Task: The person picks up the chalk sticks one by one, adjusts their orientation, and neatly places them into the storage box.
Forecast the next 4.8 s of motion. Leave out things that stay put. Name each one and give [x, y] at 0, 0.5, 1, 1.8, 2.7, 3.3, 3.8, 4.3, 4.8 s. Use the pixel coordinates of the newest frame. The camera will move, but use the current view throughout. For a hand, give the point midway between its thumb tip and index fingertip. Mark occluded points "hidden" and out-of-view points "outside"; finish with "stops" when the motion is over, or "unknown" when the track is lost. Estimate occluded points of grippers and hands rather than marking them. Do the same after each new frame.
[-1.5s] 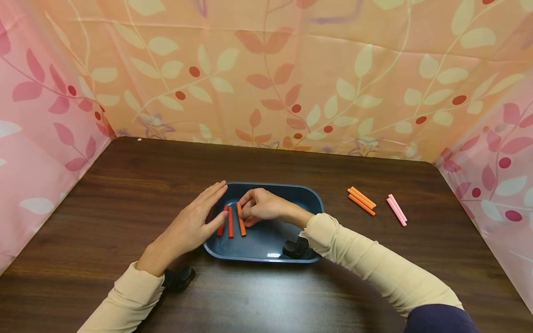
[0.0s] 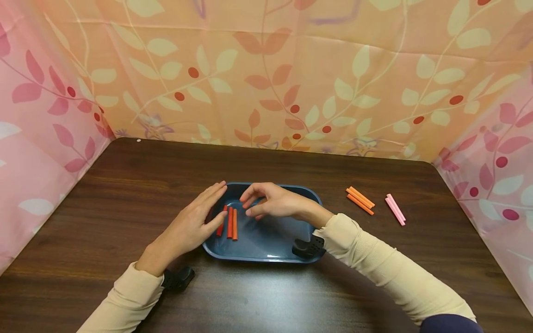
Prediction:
right hand: [243, 208] [257, 201] [275, 195] [303, 187] [335, 186] [344, 193] [351, 200] [354, 201] [357, 207]

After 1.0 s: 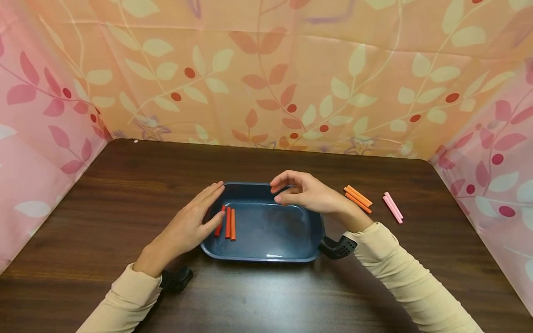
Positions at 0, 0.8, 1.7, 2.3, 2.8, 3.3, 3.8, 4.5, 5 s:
right hand: [273, 194] [300, 186] [332, 185] [342, 192] [348, 199] [352, 200] [355, 206] [349, 210] [343, 205]

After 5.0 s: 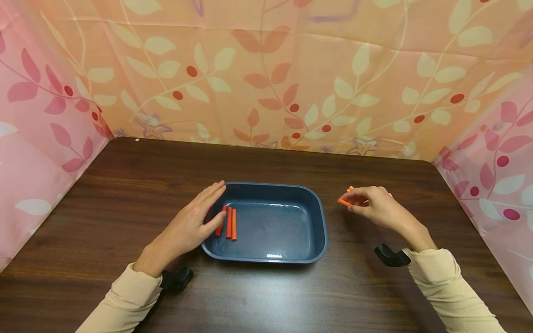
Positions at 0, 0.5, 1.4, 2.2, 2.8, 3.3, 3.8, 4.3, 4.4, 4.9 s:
orange chalk stick: [351, 207] [344, 201] [326, 191] [301, 191] [284, 189] [274, 192] [263, 197] [254, 207] [252, 208] [248, 219]
right hand: [345, 206] [337, 200] [322, 187] [298, 186] [279, 184] [268, 188] [256, 194] [249, 202] [248, 204] [245, 215]

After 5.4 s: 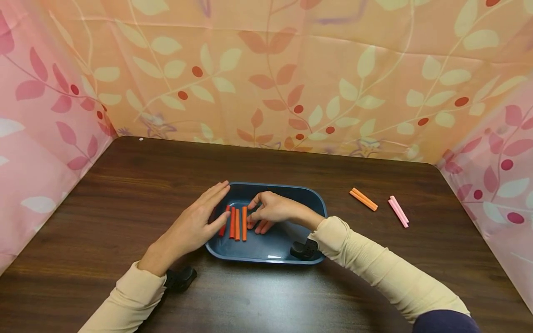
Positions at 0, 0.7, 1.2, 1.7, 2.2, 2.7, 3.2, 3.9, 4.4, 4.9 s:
right hand: [246, 217] [248, 213] [258, 205] [271, 201] [285, 197] [303, 195] [323, 195] [343, 197] [354, 199] [359, 200]

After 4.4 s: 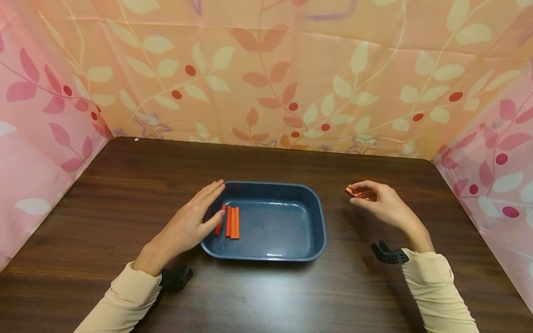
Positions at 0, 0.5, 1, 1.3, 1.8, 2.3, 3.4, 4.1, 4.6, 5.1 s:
light orange chalk stick: [356, 197] [356, 197] [358, 199] [357, 201] [357, 204] [354, 200] [342, 200] [334, 196] [323, 192] [310, 190]
right hand: [350, 196] [355, 197] [356, 200] [356, 202] [355, 204] [351, 200] [339, 199] [329, 195] [319, 191] [304, 189]

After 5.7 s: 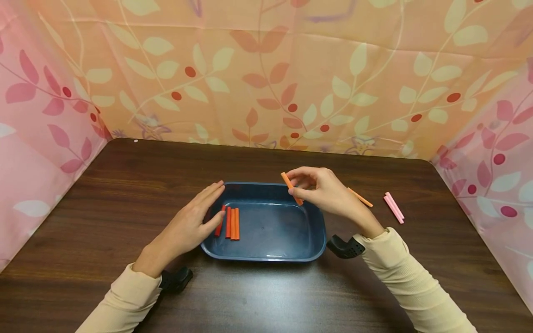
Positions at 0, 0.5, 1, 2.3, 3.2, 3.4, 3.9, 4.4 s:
light orange chalk stick: [292, 189] [278, 187] [265, 192] [251, 214] [241, 223] stops
right hand: [286, 186] [271, 186] [259, 190] [244, 209] [244, 213] [244, 212] [249, 208] [261, 203]

